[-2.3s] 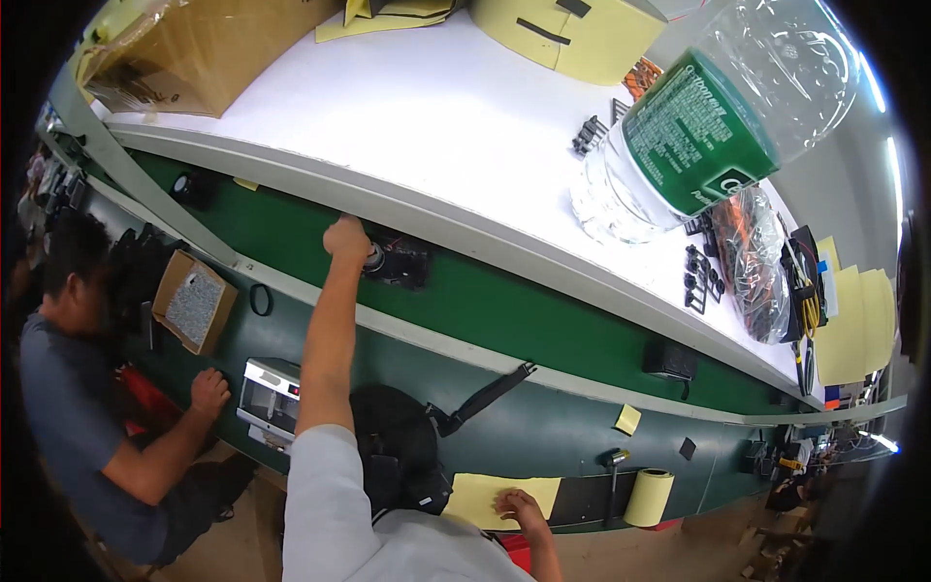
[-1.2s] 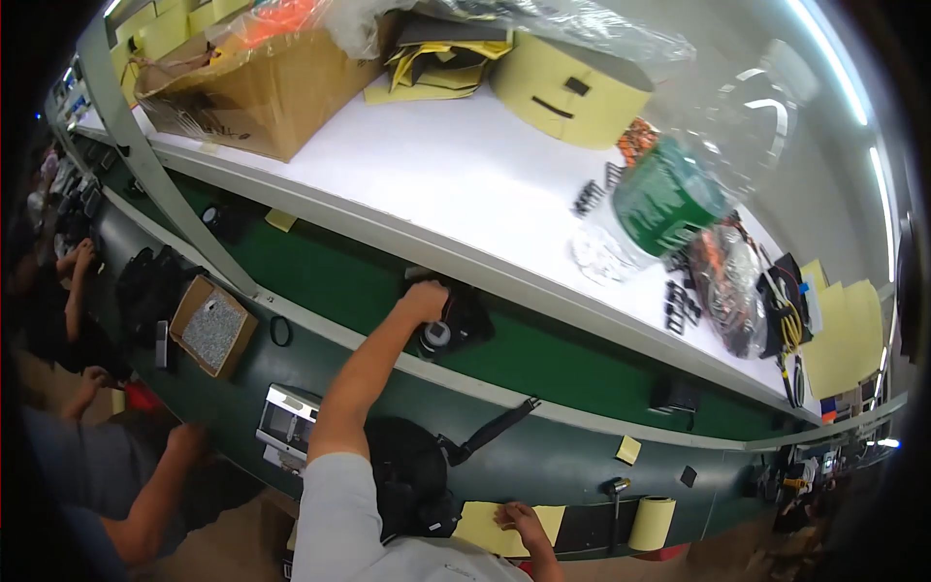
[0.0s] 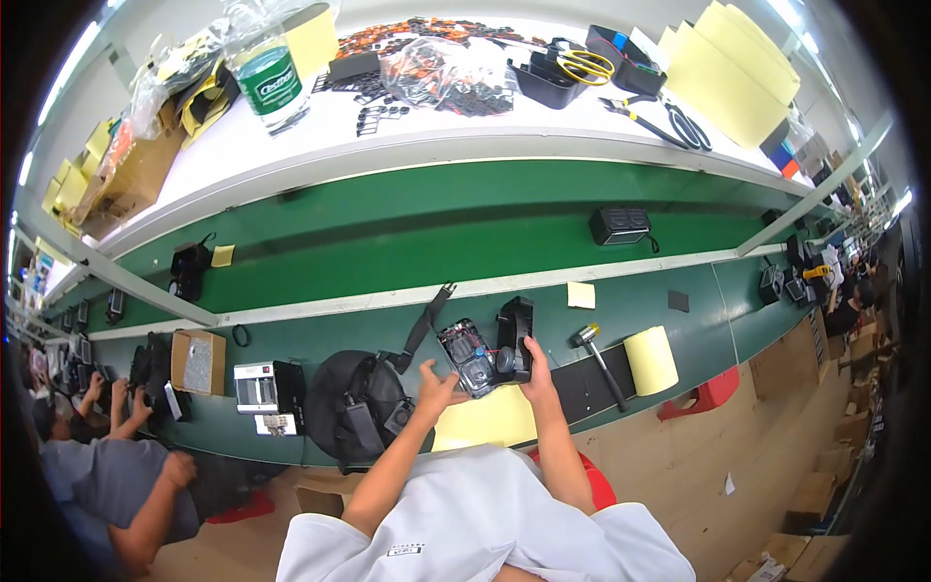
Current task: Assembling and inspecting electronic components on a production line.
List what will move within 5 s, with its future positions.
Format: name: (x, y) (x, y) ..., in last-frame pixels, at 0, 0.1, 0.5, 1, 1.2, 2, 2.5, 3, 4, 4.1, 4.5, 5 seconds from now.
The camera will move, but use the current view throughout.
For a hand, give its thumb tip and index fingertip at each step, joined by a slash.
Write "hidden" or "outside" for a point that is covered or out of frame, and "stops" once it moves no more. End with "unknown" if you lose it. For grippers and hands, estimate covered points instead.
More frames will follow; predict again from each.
black portable speaker with strap: (490, 351) (492, 350) (499, 351) (495, 352) (497, 351) (495, 356) (488, 347) (475, 349) (469, 349) (469, 348) stops
left hand: (454, 373)/(434, 360) (462, 368)/(449, 349) (485, 353)/(479, 317) (482, 353)/(479, 317) (470, 351)/(481, 333) (459, 344)/(474, 344) (464, 359)/(471, 353) (450, 348)/(444, 334) (454, 353)/(438, 340) (454, 352)/(435, 337) (460, 350)/(443, 333) (443, 342)/(446, 325)
right hand: (528, 338)/(520, 335) (527, 335)/(521, 331) (523, 338)/(516, 333) (520, 345)/(513, 338) (521, 342)/(513, 333) (518, 349)/(510, 341) (489, 344)/(505, 319) (475, 358)/(492, 322) (466, 372)/(477, 331) (466, 373)/(477, 331) (473, 372)/(480, 328) (481, 374)/(480, 332)

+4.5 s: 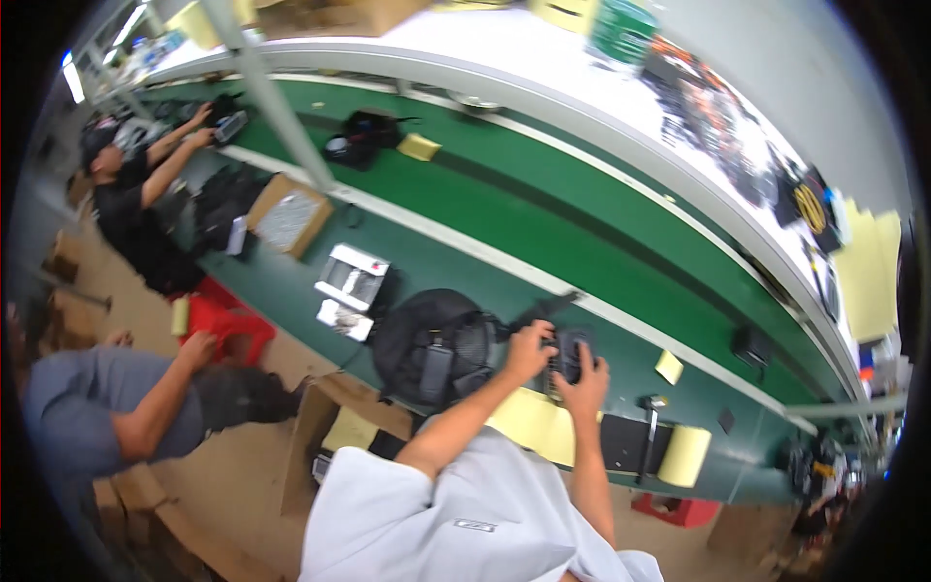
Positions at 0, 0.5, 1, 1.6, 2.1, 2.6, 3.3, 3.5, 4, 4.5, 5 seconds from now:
black portable speaker with strap: (567, 358) (568, 359) (564, 360) (585, 371) (569, 379) (565, 382) (559, 385) (566, 378) (570, 368) (563, 377) (566, 367)
left hand: (552, 351)/(548, 328) (542, 335)/(554, 323) (538, 343)/(537, 341) (571, 350)/(561, 339) (564, 336)/(554, 336) (572, 338)/(560, 339) (569, 343)/(562, 342) (565, 337)/(557, 337) (553, 329)/(544, 331) (548, 333)/(540, 335) (540, 327)/(534, 333)
right hand: (554, 377)/(583, 344) (557, 383)/(580, 346) (549, 359)/(562, 326) (609, 346)/(616, 356) (608, 369)/(601, 375) (596, 366)/(592, 375) (591, 367)/(587, 378) (609, 366)/(607, 371) (606, 370)/(598, 373) (602, 374)/(594, 377) (595, 358)/(593, 352)

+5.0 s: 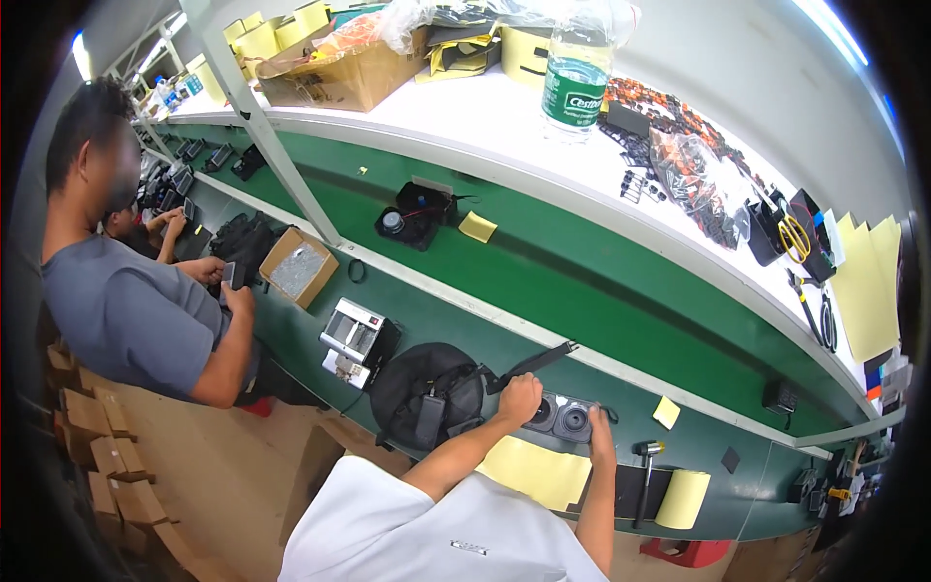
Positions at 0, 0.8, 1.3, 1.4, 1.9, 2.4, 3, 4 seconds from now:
black portable speaker with strap: (561, 418) (558, 415) (576, 281) (571, 285) (599, 308) stops
left hand: (535, 379)/(529, 384) (538, 390)/(534, 389) (503, 385)/(498, 376) (505, 390)/(501, 382) (544, 440)/(542, 434) (510, 462)/(510, 447) (508, 467)/(508, 448) (517, 440)/(516, 451)
right hand: (589, 408)/(590, 402) (561, 423)/(557, 396) (578, 300)/(586, 266) (577, 303)/(584, 272) (568, 343)/(581, 319) (573, 490)/(589, 487) (579, 461)/(605, 467) (518, 454)/(523, 455)

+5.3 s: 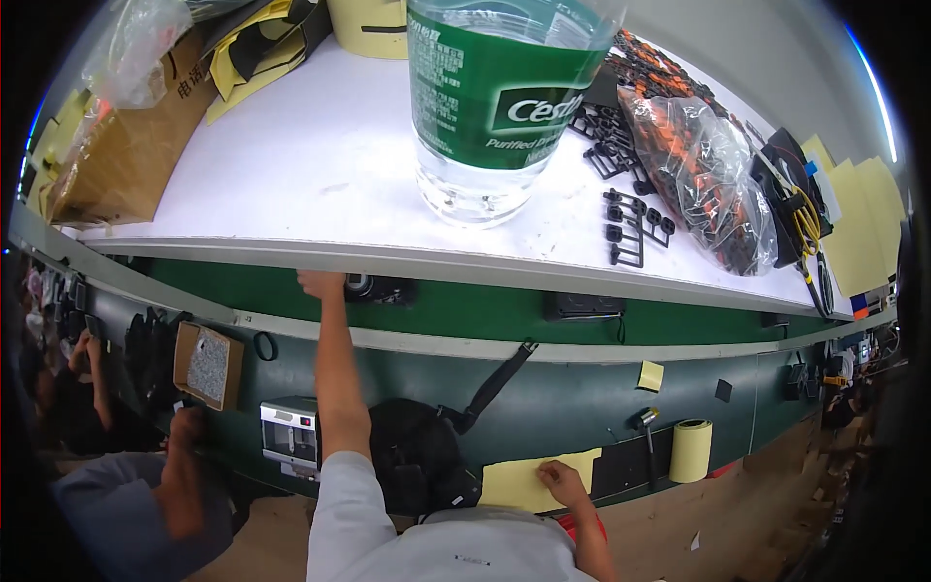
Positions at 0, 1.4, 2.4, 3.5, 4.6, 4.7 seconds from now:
black portable speaker with strap: (375, 288) (533, 419) (571, 434) (558, 419) (545, 417) (541, 417)
left hand: (351, 265)/(329, 257) (528, 426)/(512, 425) (551, 422)/(560, 411) (540, 421)/(535, 394) (518, 399)/(526, 385) (517, 398)/(525, 386)
right hand: (543, 475)/(544, 469) (578, 428)/(546, 417) (596, 434)/(583, 432) (543, 433)/(586, 401) (528, 438)/(571, 400) (526, 439)/(569, 401)

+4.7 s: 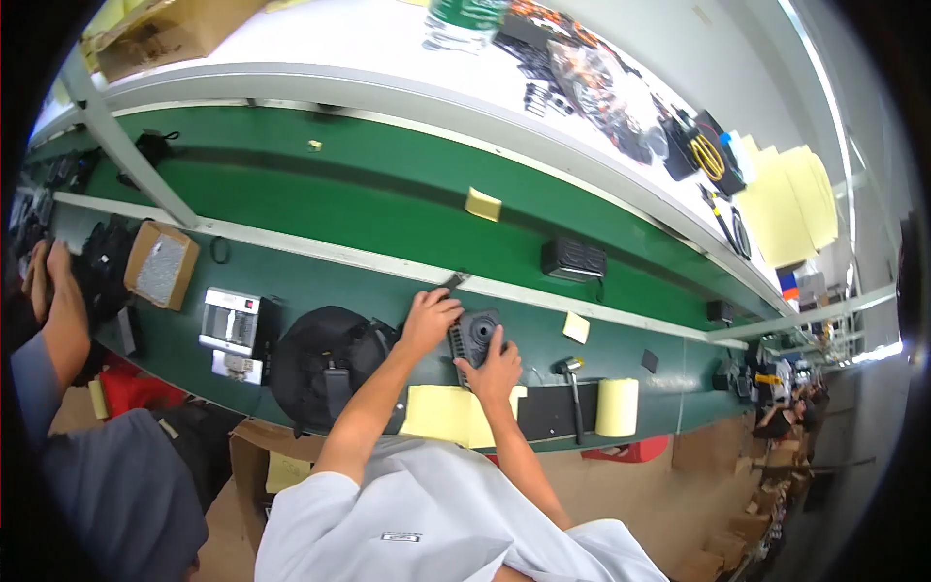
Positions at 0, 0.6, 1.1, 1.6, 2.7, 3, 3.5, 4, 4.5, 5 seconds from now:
black portable speaker with strap: (476, 342) (489, 345) (488, 349) (508, 349) (493, 355) (482, 355) (487, 358) (492, 330) (468, 351) (449, 359)
left hand: (454, 320)/(462, 309) (466, 318)/(465, 319) (465, 327)/(465, 321) (483, 342)/(472, 330) (472, 321)/(464, 325) (463, 324)/(455, 326) (466, 324)/(458, 327) (461, 334)/(452, 334) (469, 328)/(461, 326) (450, 326)/(441, 331)
right hand: (459, 363)/(503, 328) (474, 349)/(493, 310) (469, 341)/(484, 307) (528, 320)/(543, 333) (535, 329)/(531, 337) (526, 339)/(518, 352) (522, 352)/(517, 360) (522, 309)/(525, 315) (492, 345)/(502, 340) (487, 352)/(495, 348)

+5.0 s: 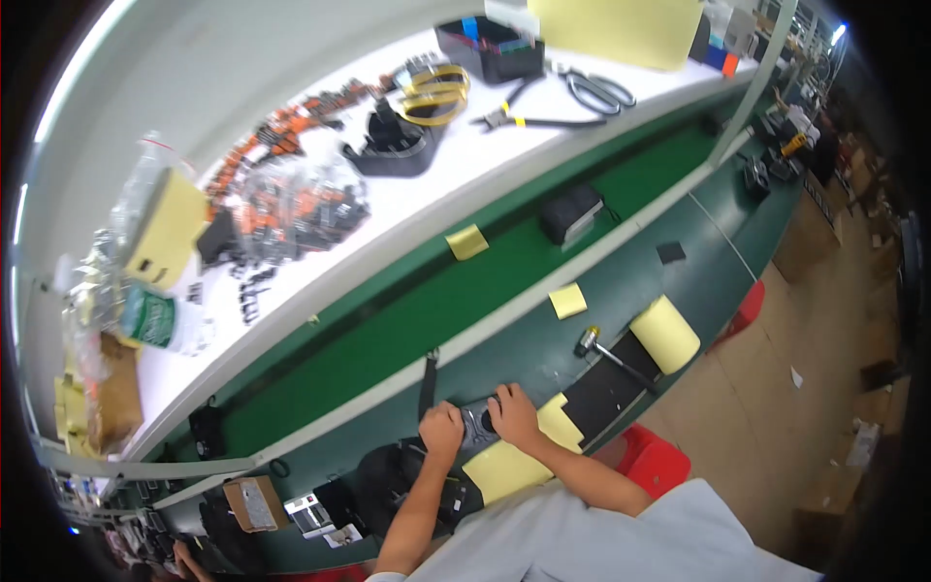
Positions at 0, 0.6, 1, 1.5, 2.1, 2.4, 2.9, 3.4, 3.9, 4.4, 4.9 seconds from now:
black portable speaker with strap: (477, 423) (474, 431) (471, 436) (473, 427) (486, 434) (471, 430) (420, 296) (451, 294) stops
left hand: (449, 406)/(448, 415) (437, 409)/(435, 412) (431, 413)/(436, 412) (432, 401)/(437, 403) (438, 416)/(442, 418) (420, 430)/(429, 427) (443, 444)/(441, 437) (516, 459)/(501, 457) (512, 465)/(501, 458) (488, 444)/(506, 453) (282, 446)/(289, 443)
right hand: (493, 402)/(499, 391) (500, 413)/(506, 397) (499, 407)/(498, 401) (496, 392)/(501, 399) (478, 425)/(472, 393) (483, 430)/(467, 401) (439, 312)/(427, 291) (524, 409)/(530, 398) (556, 402)/(575, 396) (515, 422)/(519, 425) (446, 473)/(434, 459)

